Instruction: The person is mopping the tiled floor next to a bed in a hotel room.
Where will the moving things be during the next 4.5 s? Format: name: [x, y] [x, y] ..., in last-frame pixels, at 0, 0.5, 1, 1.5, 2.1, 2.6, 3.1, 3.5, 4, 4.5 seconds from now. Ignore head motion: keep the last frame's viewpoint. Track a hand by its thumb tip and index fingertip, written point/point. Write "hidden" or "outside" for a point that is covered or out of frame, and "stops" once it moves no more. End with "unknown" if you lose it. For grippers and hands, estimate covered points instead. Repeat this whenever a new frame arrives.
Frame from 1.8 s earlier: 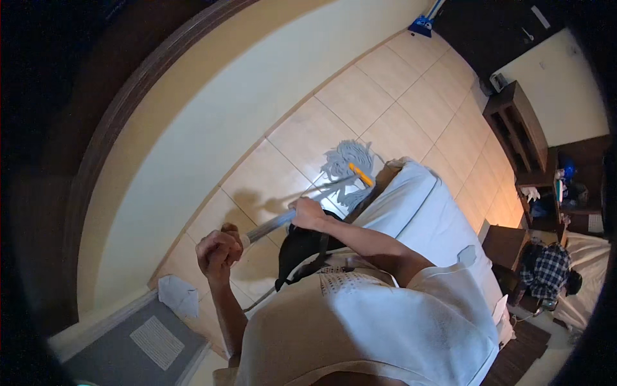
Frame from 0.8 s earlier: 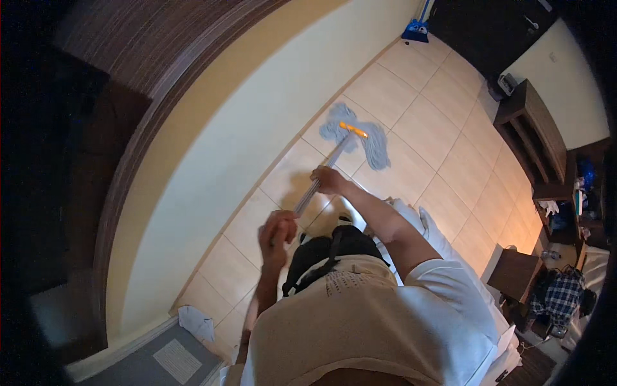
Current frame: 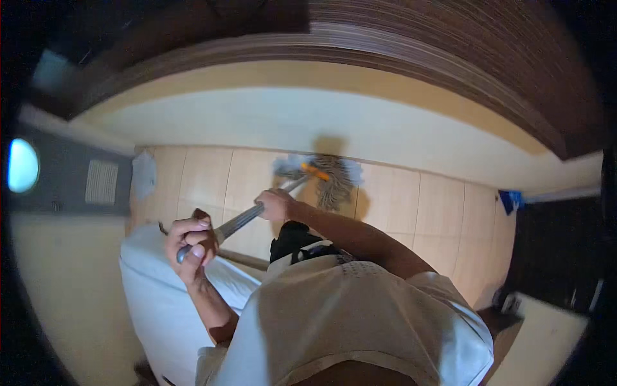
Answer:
grey string mop with orange clamp: [314, 172] [370, 183] [328, 207] [429, 254] [430, 246] [462, 202] [438, 191] [462, 198] [444, 258] [374, 200]
left hand: [197, 247]/[199, 222] [294, 306]/[300, 295] [342, 331]/[341, 323] [390, 353]/[394, 347] [410, 351]/[408, 343] [405, 271]/[409, 267] [346, 221]/[345, 224] [381, 182]/[376, 191] [401, 193]/[392, 199] [262, 121]/[264, 129]
right hand: [258, 213]/[257, 205] [327, 244]/[323, 238] [318, 253]/[317, 249] [383, 278]/[382, 273] [377, 274]/[376, 271] [399, 234]/[398, 231] [353, 210]/[354, 205] [384, 198]/[387, 195] [384, 229]/[388, 227] [313, 163]/[319, 159]

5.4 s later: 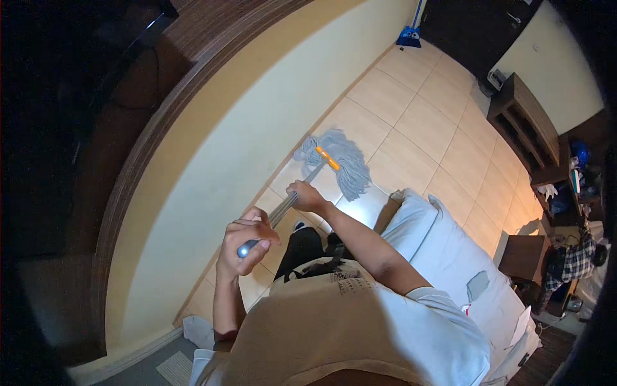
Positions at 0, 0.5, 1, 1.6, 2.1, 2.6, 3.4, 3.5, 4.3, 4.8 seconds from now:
grey string mop with orange clamp: [327, 158] [333, 204] [274, 211] [266, 164] [311, 208] [261, 169] [289, 170] [298, 176] [224, 244] [297, 299]
left hand: [267, 244]/[272, 241] [220, 265]/[225, 265] [175, 257]/[181, 257] [181, 233]/[187, 235] [193, 231]/[199, 237] [172, 259]/[178, 265] [201, 250]/[209, 253] [218, 248]/[225, 249] [162, 301]/[166, 299] [209, 351]/[215, 350]
right hand: [291, 201]/[294, 198] [288, 236]/[290, 230] [255, 232]/[256, 228] [249, 206]/[252, 203] [277, 231]/[279, 226] [239, 228]/[241, 224] [258, 222]/[266, 214] [273, 217]/[280, 210] [218, 255]/[220, 251] [270, 298]/[270, 293]

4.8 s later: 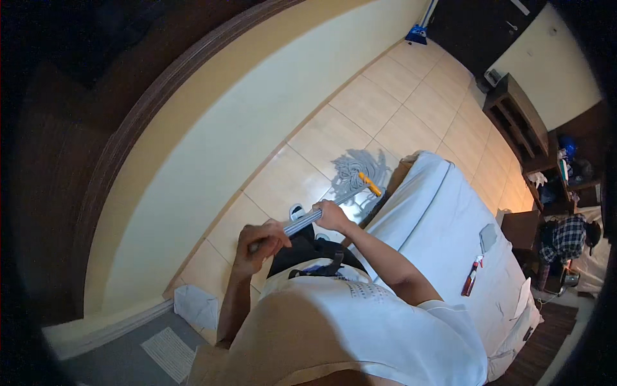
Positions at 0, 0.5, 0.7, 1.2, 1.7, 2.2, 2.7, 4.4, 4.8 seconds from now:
grey string mop with orange clamp: [369, 184] [341, 151] [321, 154] [211, 253] [207, 260] [323, 178] [304, 184] [189, 264] [174, 259]
left hand: [275, 239]/[284, 238] [298, 241]/[301, 244] [273, 248]/[279, 250] [158, 369]/[163, 364] [161, 375]/[160, 372] [245, 275]/[249, 276] [205, 275]/[210, 271] [164, 367]/[165, 365] [136, 369]/[135, 364]
right hand: [315, 218]/[314, 214] [315, 203]/[313, 196] [302, 207]/[299, 200] [207, 316]/[206, 311] [203, 322]/[202, 317] [288, 232]/[290, 223] [261, 233]/[261, 228] [203, 317]/[203, 312] [181, 323]/[181, 319]

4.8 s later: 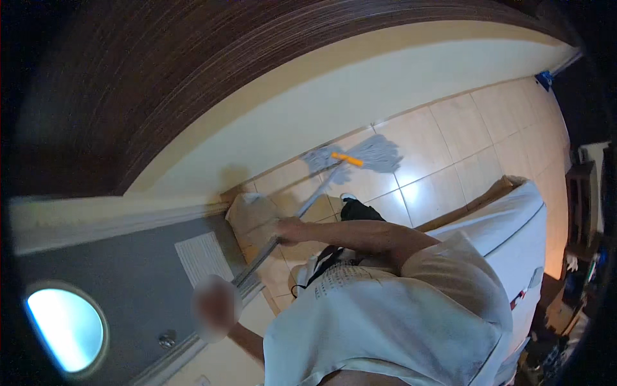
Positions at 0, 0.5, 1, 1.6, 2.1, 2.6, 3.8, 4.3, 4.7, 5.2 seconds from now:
grey string mop with orange clamp: [347, 159] [384, 171] [345, 209] [289, 245] [271, 231] [346, 233] [440, 208] [389, 150] [411, 130] [471, 110]
left hand: [214, 306]/[217, 299] [218, 244]/[227, 236] [205, 270]/[213, 267] [171, 313]/[183, 305] [163, 315]/[169, 312] [200, 279]/[205, 278] [342, 269]/[339, 267] [251, 216]/[250, 218] [354, 217]/[350, 218] [434, 191]/[431, 197]
right hand: [281, 240]/[282, 235] [296, 205]/[303, 197] [281, 226]/[285, 219] [255, 260]/[257, 250] [234, 264]/[239, 259] [271, 249]/[278, 241] [369, 218]/[372, 209] [306, 195]/[312, 189] [343, 201]/[347, 192] [419, 167]/[419, 161]

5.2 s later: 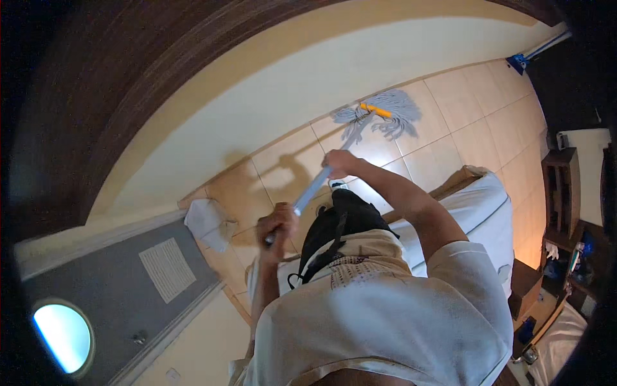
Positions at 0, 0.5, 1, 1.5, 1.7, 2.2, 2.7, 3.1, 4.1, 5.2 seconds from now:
grey string mop with orange clamp: [375, 111] [268, 195] [401, 120] [497, 148] [484, 143] [474, 157] [449, 137] [453, 175] [496, 145] [509, 95]
left hand: [284, 224]/[284, 230] [228, 355]/[232, 351] [321, 266]/[321, 263] [461, 187]/[453, 193] [448, 193]/[441, 200] [432, 207]/[420, 202] [408, 220]/[403, 223] [389, 233]/[385, 230] [482, 229]/[473, 226] [504, 120]/[502, 123]
right hand: [326, 178]/[329, 170] [254, 271]/[254, 267] [333, 193]/[334, 187] [427, 176]/[427, 167] [408, 173]/[408, 166] [392, 180]/[392, 175] [376, 171]/[373, 166] [379, 194]/[378, 186] [433, 185]/[431, 178] [458, 126]/[457, 123]

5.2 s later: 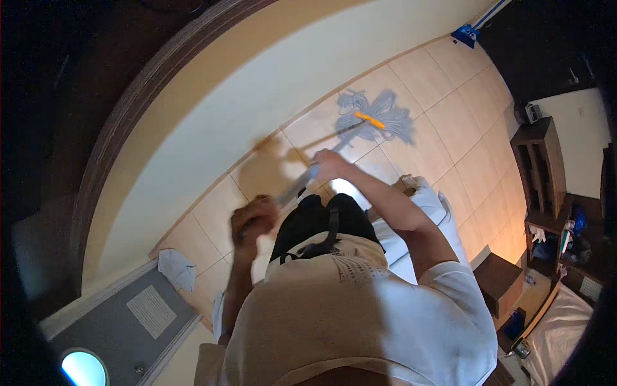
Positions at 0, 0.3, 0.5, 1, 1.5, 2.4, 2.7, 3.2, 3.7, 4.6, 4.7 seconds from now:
grey string mop with orange clamp: [369, 121] [281, 128] [286, 123] [331, 96] [351, 103] [428, 64] [461, 42] [440, 50] [468, 44] [430, 66] [439, 62]
left hand: [267, 221]/[270, 222] [203, 289]/[209, 280] [284, 298]/[275, 286] [387, 261]/[384, 254] [415, 230]/[400, 229] [513, 138]/[508, 140] [514, 103]/[507, 102] [530, 109]/[525, 110] [523, 105]/[516, 102] [517, 111]/[515, 112] [525, 117]/[521, 118]
right hand: [314, 177]/[316, 171] [250, 214]/[250, 210] [281, 216]/[273, 211] [343, 192]/[338, 192] [361, 180]/[355, 177] [418, 138]/[414, 136] [451, 102]/[448, 100] [442, 121]/[440, 117] [460, 106]/[455, 103] [437, 130]/[434, 128] [444, 131]/[440, 129]

